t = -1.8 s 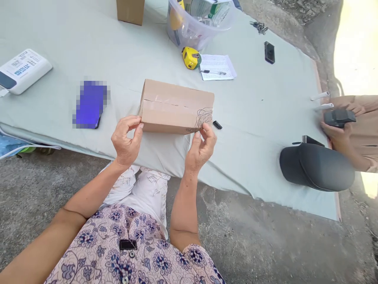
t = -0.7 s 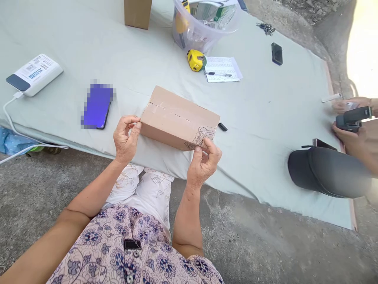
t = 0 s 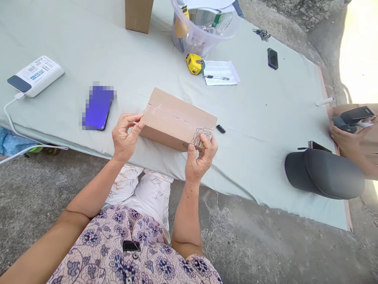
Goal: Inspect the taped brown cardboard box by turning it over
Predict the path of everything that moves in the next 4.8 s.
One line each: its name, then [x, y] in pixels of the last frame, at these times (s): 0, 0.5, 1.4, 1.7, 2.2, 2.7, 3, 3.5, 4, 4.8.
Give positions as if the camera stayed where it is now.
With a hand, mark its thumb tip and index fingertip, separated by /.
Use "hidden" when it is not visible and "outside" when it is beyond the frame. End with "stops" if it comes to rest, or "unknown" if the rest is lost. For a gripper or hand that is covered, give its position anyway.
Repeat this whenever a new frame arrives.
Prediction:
taped brown cardboard box with scribbled corner: [178, 120] [179, 120] [179, 120] [178, 115] [178, 102] [179, 101] [173, 107] [171, 107] [170, 106] [177, 121]
left hand: [144, 123]/[143, 117] [144, 124]/[145, 112] [168, 139]/[144, 111] [163, 126]/[146, 103] [145, 117]/[143, 116] [141, 121]/[135, 109] [141, 123]/[136, 107] [142, 122]/[140, 108] [139, 123]/[138, 107] [140, 129]/[138, 116]
right hand: [191, 146]/[200, 135] [190, 147]/[200, 136] [179, 141]/[201, 137] [196, 141]/[204, 130] [184, 137]/[190, 130] [194, 145]/[211, 138] [191, 144]/[205, 136] [188, 137]/[189, 134] [185, 139]/[189, 132] [202, 151]/[212, 142]

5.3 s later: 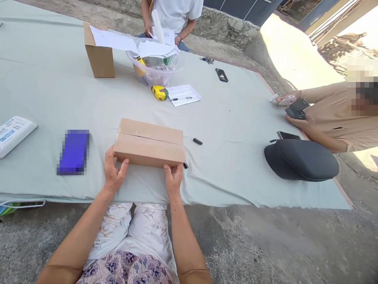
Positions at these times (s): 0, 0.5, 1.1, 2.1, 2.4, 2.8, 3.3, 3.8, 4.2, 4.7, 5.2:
left hand: [126, 159]/[120, 146] [127, 158]/[120, 147] [136, 155]/[111, 133] [141, 153]/[120, 133] [132, 155]/[118, 141] [129, 158]/[122, 146] [125, 170]/[116, 158] [129, 164]/[119, 152] [143, 163]/[116, 148] [130, 161]/[117, 150] [119, 169]/[118, 167]
right hand: [165, 165]/[172, 155] [165, 164]/[172, 155] [165, 160]/[191, 145] [175, 163]/[175, 151] [161, 164]/[170, 157] [161, 164]/[170, 157] [163, 174]/[176, 160] [166, 165]/[177, 153] [157, 163]/[181, 152] [173, 164]/[177, 156] [166, 171]/[167, 168]

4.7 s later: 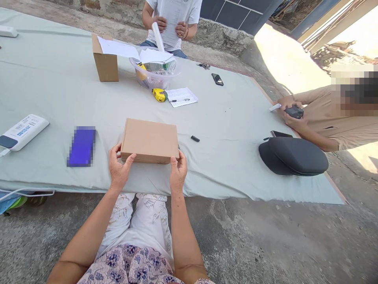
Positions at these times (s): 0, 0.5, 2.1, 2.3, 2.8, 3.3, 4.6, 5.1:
taped brown cardboard box with scribbled corner: [150, 140] [151, 141] [150, 143] [150, 144] [147, 142] [141, 136] [142, 137] [149, 139]
left hand: [134, 153]/[122, 144] [123, 162]/[123, 161] [126, 160]/[122, 154] [121, 164]/[121, 164] [126, 164]/[125, 162] [137, 171]/[134, 177] [135, 139]/[119, 118] [137, 132]/[133, 107]
right hand: [173, 157]/[177, 150] [166, 165]/[168, 163] [169, 163]/[169, 160] [168, 164]/[169, 164] [174, 164]/[177, 159] [164, 147]/[159, 141] [165, 149]/[164, 147] [151, 162]/[172, 125]

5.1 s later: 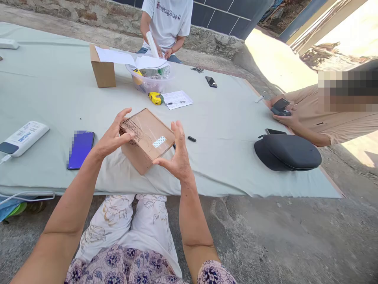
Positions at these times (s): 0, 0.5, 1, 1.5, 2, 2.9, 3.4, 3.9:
taped brown cardboard box with scribbled corner: [146, 140] [146, 135] [147, 133] [148, 132] [147, 131] [148, 131] [146, 132] [147, 137]
left hand: [134, 133]/[130, 110] [143, 149]/[135, 132] [127, 132]/[130, 126] [139, 145]/[132, 121] [132, 134]/[136, 130] [127, 135]/[131, 122] [119, 126]/[124, 113] unknown
right hand: [148, 161]/[167, 125] [146, 152]/[158, 133] [149, 154]/[147, 143] [138, 149]/[135, 140] [166, 142]/[165, 137] [173, 140]/[166, 137] [159, 148]/[185, 121] [156, 153]/[177, 126]

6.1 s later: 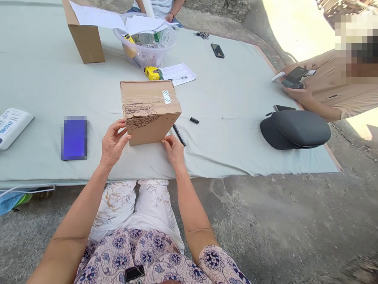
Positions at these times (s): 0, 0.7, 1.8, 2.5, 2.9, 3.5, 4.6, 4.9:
taped brown cardboard box with scribbled corner: [150, 111] [153, 112] [147, 119] [147, 119] [147, 120] [144, 119] [151, 121] [150, 121]
left hand: [131, 136]/[126, 126] [126, 144]/[128, 145] [136, 140]/[125, 139] [128, 144]/[126, 142] [128, 148]/[128, 143] [134, 148]/[145, 142] [131, 149]/[129, 139] [130, 151]/[134, 146]
right hand: [164, 139]/[163, 140] [161, 148]/[162, 150] [164, 140]/[168, 142] [159, 148]/[162, 145] [158, 152]/[160, 149] [165, 150]/[166, 160] [174, 146]/[169, 141] [165, 152]/[160, 147]

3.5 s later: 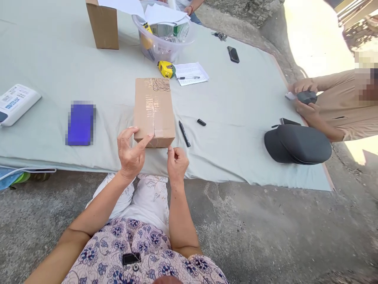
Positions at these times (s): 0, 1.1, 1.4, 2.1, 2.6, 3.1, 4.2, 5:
left hand: [141, 141]/[153, 136] [138, 142]/[137, 131] [135, 143]/[139, 139] [136, 146]/[131, 134] [136, 142]/[135, 132] [142, 140]/[135, 127] [136, 133]/[133, 123] [136, 133]/[135, 126]
right hand: [171, 147]/[170, 157] [180, 144]/[175, 138] [169, 149]/[164, 143] [158, 146]/[156, 145] [183, 149]/[187, 140] [155, 139]/[167, 124] [182, 137]/[181, 131] [185, 137]/[192, 127]

